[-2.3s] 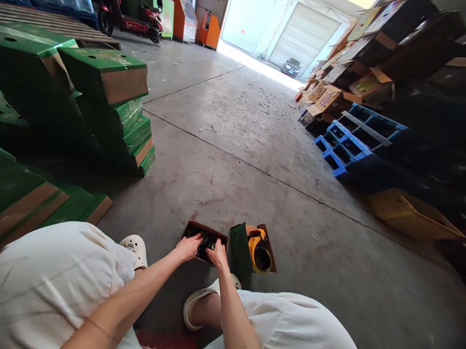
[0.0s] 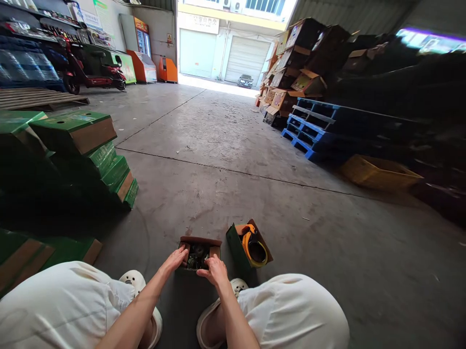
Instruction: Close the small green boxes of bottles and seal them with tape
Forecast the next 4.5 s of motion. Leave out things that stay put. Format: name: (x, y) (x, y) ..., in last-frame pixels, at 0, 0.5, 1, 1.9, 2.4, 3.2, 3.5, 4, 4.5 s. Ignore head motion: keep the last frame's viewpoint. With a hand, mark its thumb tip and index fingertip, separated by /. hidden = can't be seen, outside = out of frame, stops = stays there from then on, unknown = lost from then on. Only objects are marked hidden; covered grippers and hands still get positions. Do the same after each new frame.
right hand: (201, 271)/(205, 267) (197, 268)/(200, 268) (213, 264)/(211, 251) (213, 261)/(214, 246) (214, 251)/(210, 248) (196, 260)/(190, 256) (188, 263)/(189, 256) (191, 266)/(188, 258) (191, 266)/(190, 259)

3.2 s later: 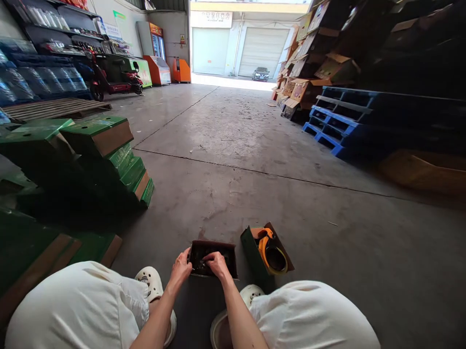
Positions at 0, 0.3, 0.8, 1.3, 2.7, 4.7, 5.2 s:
left hand: (186, 265)/(190, 247) (186, 264)/(190, 247) (187, 265)/(190, 248) (187, 264)/(188, 248) (194, 266)/(191, 248) (217, 274)/(217, 260) (215, 272)/(221, 263)
right hand: (208, 264)/(202, 259) (200, 266)/(201, 259) (204, 270)/(201, 261) (203, 270)/(202, 263) (229, 268)/(226, 265) (222, 259)/(221, 261) unknown

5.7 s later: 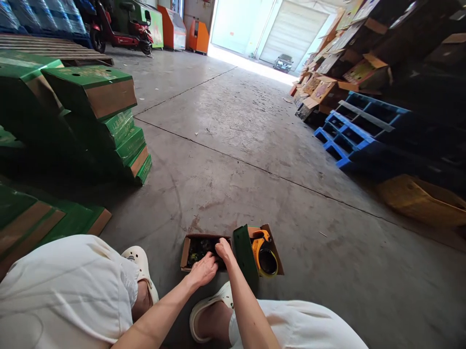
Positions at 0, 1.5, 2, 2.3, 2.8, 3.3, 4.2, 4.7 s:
left hand: (216, 263)/(221, 265) (195, 259)/(199, 262) (195, 257)/(207, 247) (195, 256)/(207, 246) (193, 251)/(203, 241) (186, 244)/(191, 230) (185, 244)/(191, 234) (189, 251)/(186, 232)
right hand: (219, 245)/(214, 244) (212, 258)/(216, 258) (216, 260)/(218, 254) (213, 256)/(213, 254) (214, 261)/(212, 251) (197, 257)/(197, 253) (197, 267)/(198, 251) (199, 260)/(200, 255)

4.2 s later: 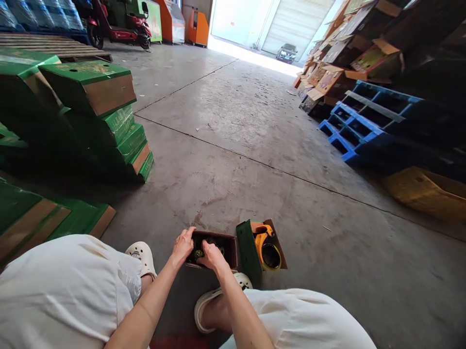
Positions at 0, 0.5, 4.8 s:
left hand: (188, 239)/(194, 229) (192, 246)/(189, 227) (209, 253)/(211, 255)
right hand: (200, 262)/(201, 246) (202, 254)/(203, 250) (223, 258)/(218, 255)

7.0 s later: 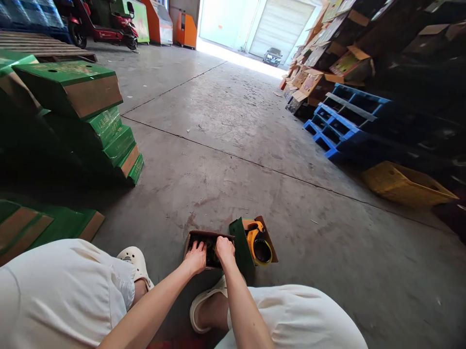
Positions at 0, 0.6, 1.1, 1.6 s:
left hand: (201, 259)/(207, 245) (201, 256)/(208, 245) (195, 244)/(184, 228) (188, 245)/(188, 228)
right hand: (220, 243)/(217, 243) (221, 247)/(221, 240) (226, 254)/(224, 251) (214, 251)/(223, 245)

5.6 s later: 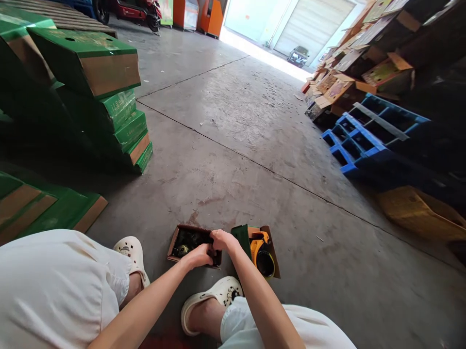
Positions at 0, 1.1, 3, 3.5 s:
left hand: (208, 261)/(212, 255) (191, 250)/(204, 238) (183, 237)/(181, 221) unknown
right hand: (213, 248)/(212, 245) (202, 248)/(202, 248) (207, 263)/(208, 260) (199, 266)/(199, 261)

